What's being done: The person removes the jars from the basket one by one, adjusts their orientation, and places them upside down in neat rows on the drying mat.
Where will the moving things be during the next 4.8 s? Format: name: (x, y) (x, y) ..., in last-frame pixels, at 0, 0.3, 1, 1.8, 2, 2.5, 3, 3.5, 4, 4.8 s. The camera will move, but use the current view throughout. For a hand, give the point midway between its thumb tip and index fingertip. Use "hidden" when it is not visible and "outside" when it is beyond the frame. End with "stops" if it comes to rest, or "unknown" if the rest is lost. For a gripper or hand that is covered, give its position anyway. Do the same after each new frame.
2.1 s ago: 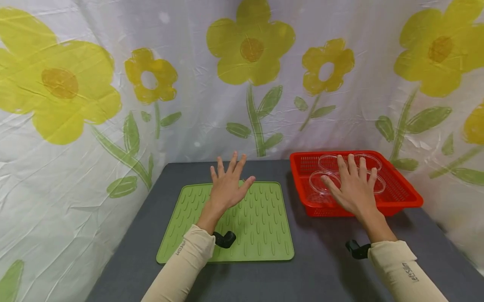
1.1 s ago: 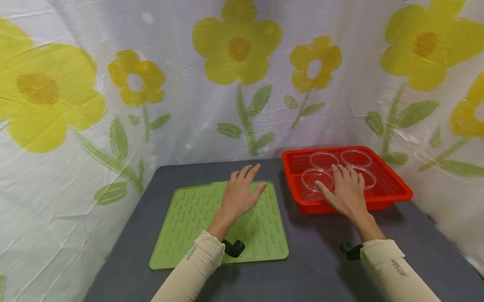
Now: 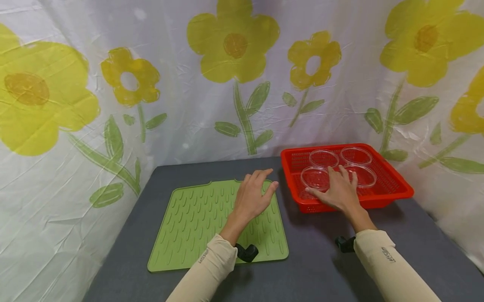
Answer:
clear plastic jar: (313, 185) (313, 185) (315, 183) (317, 177) (315, 175) (311, 171) (293, 176) (283, 182) (278, 185) (269, 185)
left hand: (271, 176) (270, 176) (266, 180) (266, 179) (266, 179) (267, 177) (274, 181) (273, 181) (270, 183) (259, 184)
right hand: (313, 178) (313, 179) (314, 177) (315, 169) (314, 167) (310, 163) (292, 168) (280, 175) (274, 178) (275, 182)

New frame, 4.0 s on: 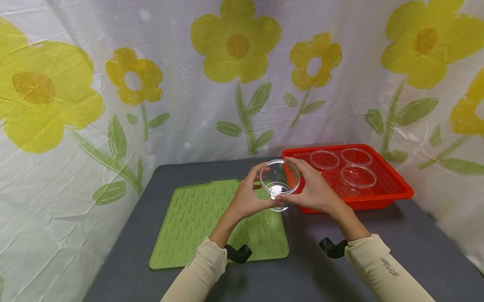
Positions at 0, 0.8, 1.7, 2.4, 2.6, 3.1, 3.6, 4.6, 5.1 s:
clear plastic jar: (279, 184) (270, 184) (265, 183) (259, 182) (257, 182) (255, 183) (253, 187) (251, 190) (248, 187)
left hand: (271, 182) (261, 183) (253, 182) (245, 180) (243, 180) (239, 175) (245, 178) (243, 180) (227, 178)
right hand: (275, 178) (277, 181) (267, 186) (258, 183) (256, 184) (256, 185) (253, 189) (253, 190) (259, 181)

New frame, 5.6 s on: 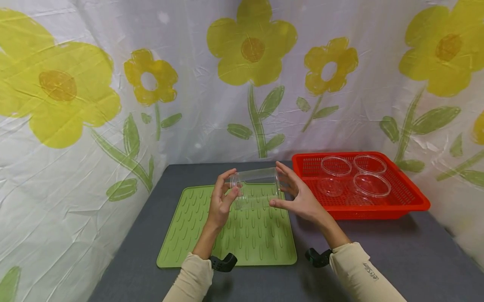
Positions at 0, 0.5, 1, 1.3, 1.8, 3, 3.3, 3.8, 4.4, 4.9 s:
clear plastic jar: (254, 188) (254, 188) (255, 189) (257, 189) (265, 191) (263, 189) (262, 188) (260, 187) stops
left hand: (233, 179) (232, 180) (233, 179) (248, 187) (260, 193) (254, 190) (252, 190) (251, 190) (249, 191) (236, 194)

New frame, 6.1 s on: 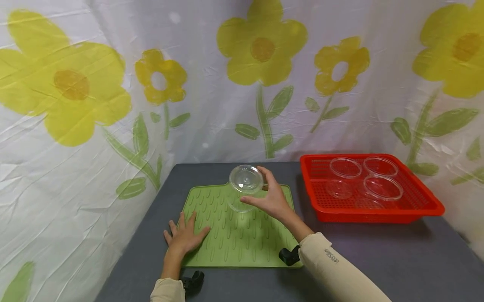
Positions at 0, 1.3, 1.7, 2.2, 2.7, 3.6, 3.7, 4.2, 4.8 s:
clear plastic jar: (245, 187) (218, 191) (212, 192) stops
right hand: (245, 181) (216, 179) (211, 181) (208, 184) (209, 184) (221, 183) (224, 183) (237, 186) (268, 181)

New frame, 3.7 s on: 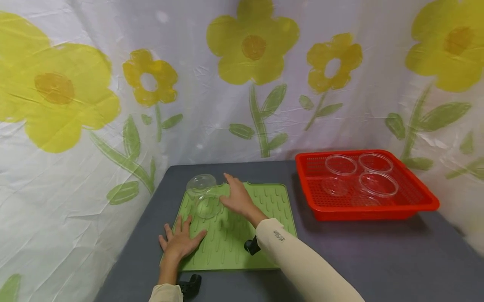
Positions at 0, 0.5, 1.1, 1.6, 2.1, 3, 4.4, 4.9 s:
clear plastic jar: (372, 191) (372, 191) (372, 191) (372, 191) (372, 191) (372, 191) (376, 183) (370, 179)
left hand: (194, 222) (194, 222) (194, 222) (194, 221) (194, 222) (194, 222) (191, 221) (181, 200)
right hand: (218, 184) (232, 187) (263, 181) (299, 176) (357, 170) (376, 181) (379, 175) (374, 168)

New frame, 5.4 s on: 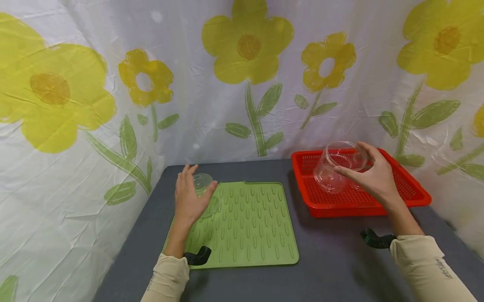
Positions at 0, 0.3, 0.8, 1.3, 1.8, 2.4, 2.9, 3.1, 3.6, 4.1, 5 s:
clear plastic jar: (340, 167) (322, 163) (280, 171) (270, 179) (267, 181) (263, 181) (262, 181) (262, 182) (263, 184) (267, 188) (265, 196)
left hand: (202, 175) (227, 171) (254, 172) (261, 175) (258, 176) (250, 175) (249, 175) (248, 176) (248, 177) (255, 180) (259, 190)
right hand: (343, 155) (321, 152) (279, 162) (266, 171) (267, 170) (267, 180) (264, 182) (264, 183) (265, 184) (267, 190) (265, 197)

